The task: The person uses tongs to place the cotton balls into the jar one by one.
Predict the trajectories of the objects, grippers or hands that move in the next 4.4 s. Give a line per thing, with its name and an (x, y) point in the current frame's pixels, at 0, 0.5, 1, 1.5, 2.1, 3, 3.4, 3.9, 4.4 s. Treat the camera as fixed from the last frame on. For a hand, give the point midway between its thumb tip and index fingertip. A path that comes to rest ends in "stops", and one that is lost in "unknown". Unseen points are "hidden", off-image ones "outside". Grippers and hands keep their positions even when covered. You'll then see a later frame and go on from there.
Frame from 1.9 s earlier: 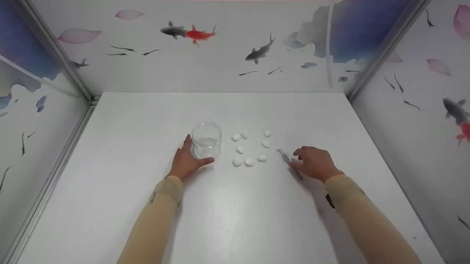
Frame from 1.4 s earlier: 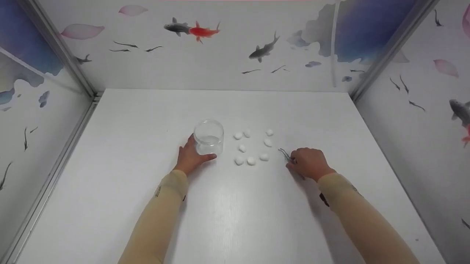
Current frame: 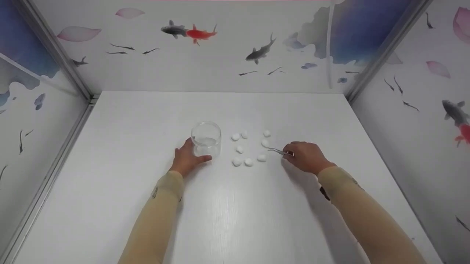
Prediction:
metal tweezers: (283, 153) (278, 155) (276, 159) (275, 156) (252, 134) (255, 140) (267, 155) (264, 161) (264, 162)
white cotton ball: (261, 158) (261, 158) (261, 159) (262, 157) (239, 134) (200, 151) stops
right hand: (287, 156) (282, 158) (279, 161) (281, 157) (261, 136) (260, 142) (272, 157) (270, 163) (269, 164)

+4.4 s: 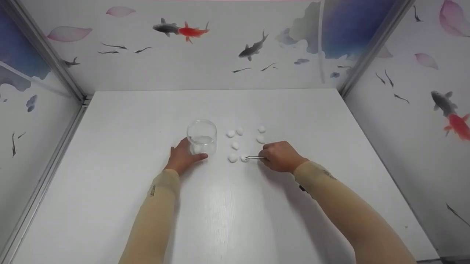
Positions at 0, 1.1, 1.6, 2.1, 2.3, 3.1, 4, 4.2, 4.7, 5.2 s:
metal tweezers: (259, 158) (261, 148) (239, 124) (221, 130) (225, 129) (248, 152) (245, 156) (247, 155) (255, 143) (233, 126)
white cotton ball: (245, 158) (247, 147) (223, 122) (205, 148) stops
white cotton ball: (233, 158) (233, 158) (233, 158) (233, 158) (233, 158) (233, 158) (232, 158) (235, 157) (241, 144) (219, 127)
right hand: (265, 159) (267, 149) (245, 126) (227, 131) (232, 130) (255, 154) (253, 159) (255, 157) (261, 145) (240, 129)

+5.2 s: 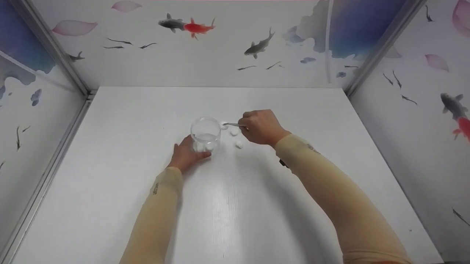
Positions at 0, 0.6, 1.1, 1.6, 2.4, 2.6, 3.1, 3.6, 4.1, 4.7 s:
metal tweezers: (238, 125) (226, 128) (230, 128) (250, 130) (255, 142) (254, 142) (251, 144) (252, 143) (258, 140) (254, 126)
white cotton ball: (223, 125) (212, 130) hidden hidden hidden hidden hidden hidden hidden hidden
white cotton ball: (239, 144) (239, 144) (239, 144) (239, 144) (239, 144) (239, 144) (238, 145) (239, 144) (246, 141) (240, 126)
right hand: (245, 128) (234, 131) (237, 131) (256, 133) (262, 145) (261, 145) (258, 147) (259, 145) (265, 142) (261, 129)

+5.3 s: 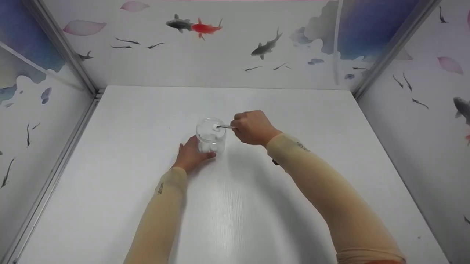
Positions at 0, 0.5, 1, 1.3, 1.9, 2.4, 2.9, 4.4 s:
metal tweezers: (230, 127) (230, 131) (246, 124) (272, 130) (282, 139) (281, 141) (281, 139) (230, 127)
white cotton ball: hidden hidden hidden (270, 141) (270, 141) (270, 141) (270, 139) (216, 128)
right hand: (238, 129) (238, 133) (254, 127) (278, 132) (287, 141) (287, 144) (286, 141) (238, 129)

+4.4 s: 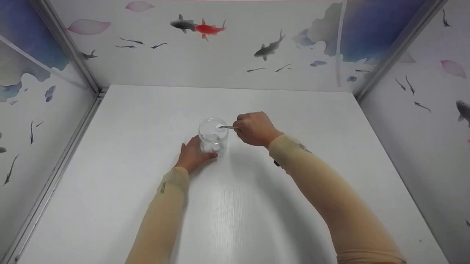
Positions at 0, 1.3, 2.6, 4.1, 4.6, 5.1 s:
metal tweezers: (232, 128) (269, 126) (284, 134) (242, 123) (232, 131) (234, 131)
white cotton ball: hidden hidden (273, 132) (229, 122) (219, 131) hidden
right hand: (240, 130) (274, 129) (289, 137) (249, 124) (239, 133) (241, 133)

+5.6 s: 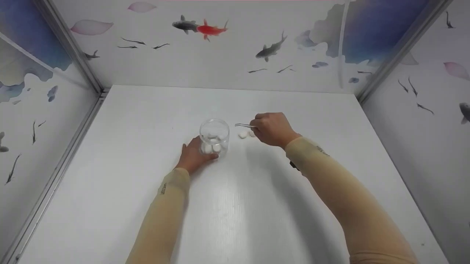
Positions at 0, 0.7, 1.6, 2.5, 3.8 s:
metal tweezers: (249, 126) (267, 132) (264, 134) (255, 125) (233, 133)
white cotton ball: (252, 133) (252, 133) (253, 133) (243, 124) hidden
right hand: (257, 128) (273, 134) (269, 136) (260, 127) (240, 135)

